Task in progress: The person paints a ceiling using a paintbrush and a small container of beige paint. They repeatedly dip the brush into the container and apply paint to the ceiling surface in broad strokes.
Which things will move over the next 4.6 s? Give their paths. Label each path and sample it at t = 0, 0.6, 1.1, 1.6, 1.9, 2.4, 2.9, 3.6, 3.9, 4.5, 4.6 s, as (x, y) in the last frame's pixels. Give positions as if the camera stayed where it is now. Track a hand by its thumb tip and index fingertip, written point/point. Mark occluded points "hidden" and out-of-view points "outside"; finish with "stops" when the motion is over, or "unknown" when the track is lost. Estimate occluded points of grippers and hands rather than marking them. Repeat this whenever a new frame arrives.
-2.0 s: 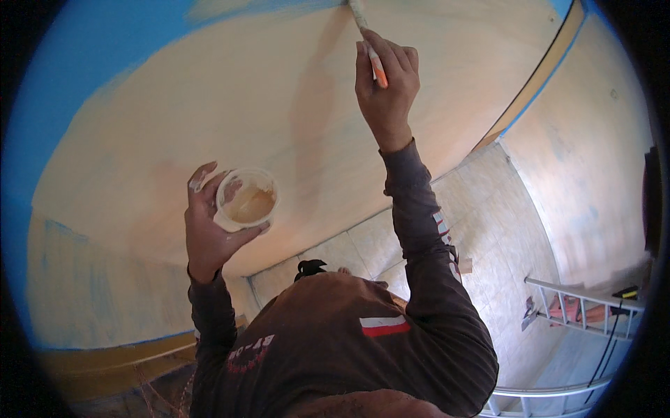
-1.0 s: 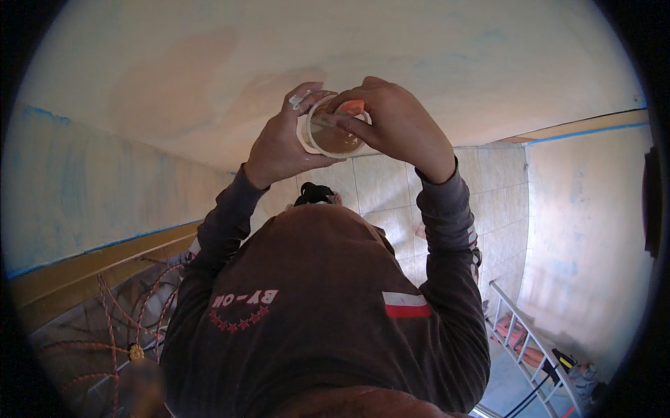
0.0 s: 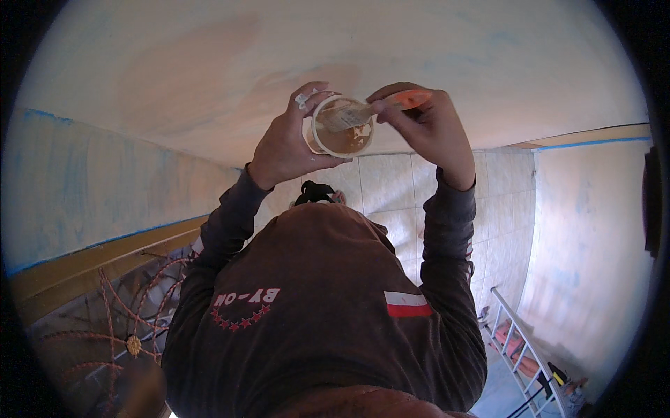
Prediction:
clear plastic cup of beige paint: (340, 127) (302, 126) (289, 142) (326, 118) (338, 114) (322, 156) (331, 181) (349, 142) (373, 131) (395, 125) (396, 124)
paintbrush with orange-tipped handle: (375, 109) (381, 123) (380, 141) (403, 123) (405, 125) (418, 162) (420, 187) (431, 156) (451, 150) (466, 152) (467, 151)
left hand: (346, 160)/(321, 83) (320, 163)/(275, 79) (309, 181)/(267, 92) (343, 154)/(295, 68) (349, 148)/(312, 64) (342, 191)/(287, 95) (349, 212)/(295, 127) (362, 174)/(330, 89) (378, 164)/(356, 79) (396, 155)/(385, 76) (396, 154)/(385, 75)
right hand: (376, 107)/(370, 104) (407, 109)/(398, 113) (395, 153)/(397, 139) (408, 133)/(408, 123) (413, 128)/(412, 124) (430, 158)/(417, 150) (436, 185)/(419, 175) (454, 153)/(432, 149) (466, 146)/(445, 144) (479, 148)/(461, 149) (479, 148)/(461, 149)

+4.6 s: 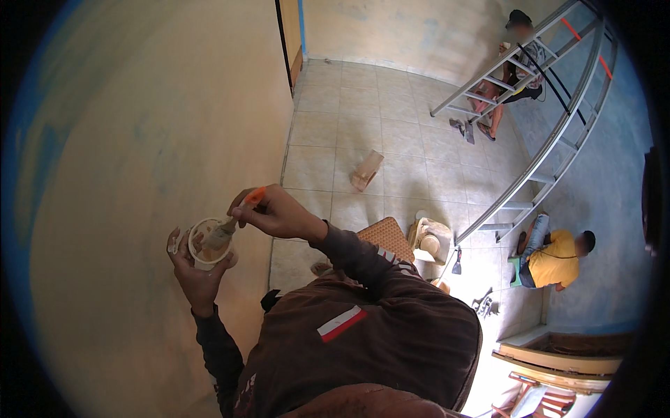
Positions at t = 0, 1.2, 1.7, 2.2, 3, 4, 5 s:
clear plastic cup of beige paint: (210, 241) (208, 245) (208, 245) (206, 252) (206, 265) (206, 277) (211, 286)
paintbrush with orange-tipped handle: (236, 218) (228, 223) (228, 225) (222, 230) (224, 242) (224, 254) (230, 257)
left hand: (229, 255)/(178, 228) (225, 257)/(176, 230) (227, 258)/(176, 232) (225, 264)/(173, 242) (227, 275)/(173, 255) (230, 283)/(172, 272) (235, 289)/(175, 283)
right hand: (234, 211)/(237, 218) (227, 219)/(229, 220) (226, 218)/(228, 221) (219, 228)/(221, 228) (221, 242)/(223, 242) (221, 247)/(221, 248) (226, 246)/(226, 251)

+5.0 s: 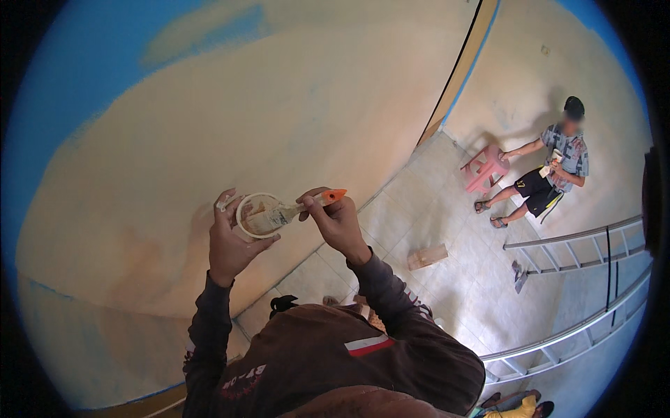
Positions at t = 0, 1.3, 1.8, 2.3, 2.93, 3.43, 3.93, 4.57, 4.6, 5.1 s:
clear plastic cup of beige paint: (260, 216) (259, 239) (257, 248) (255, 244) (253, 240) (252, 233) (254, 229) (257, 221) (257, 222) (268, 221)
paintbrush with orange-tipped handle: (298, 208) (295, 195) (292, 166) (333, 144) (243, 167) (334, 112) (327, 121) (330, 120) (341, 115) (304, 120)
left hand: (275, 235)/(234, 189) (272, 242)/(227, 214) (268, 246)/(224, 226) unknown
right hand: (306, 197)/(299, 202) (315, 181)/(305, 191) (306, 162)/(295, 159) (344, 146)/(335, 138) (243, 162)/(239, 160) (346, 115)/(339, 110) (320, 121)/(323, 114) (322, 125)/(325, 118) (332, 116)/(334, 110) (298, 124)/(304, 114)

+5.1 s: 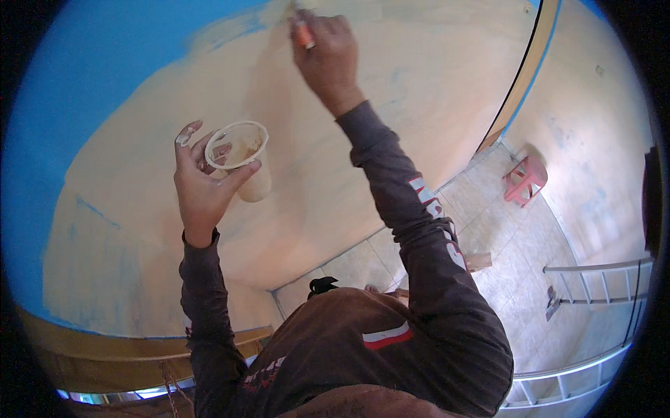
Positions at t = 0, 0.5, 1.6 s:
clear plastic cup of beige paint: (241, 156) (237, 163) (227, 178)
left hand: (254, 160)/(203, 121) (247, 168)/(204, 137) (237, 186)/(194, 153)
right hand: (293, 30)/(299, 16) outside outside

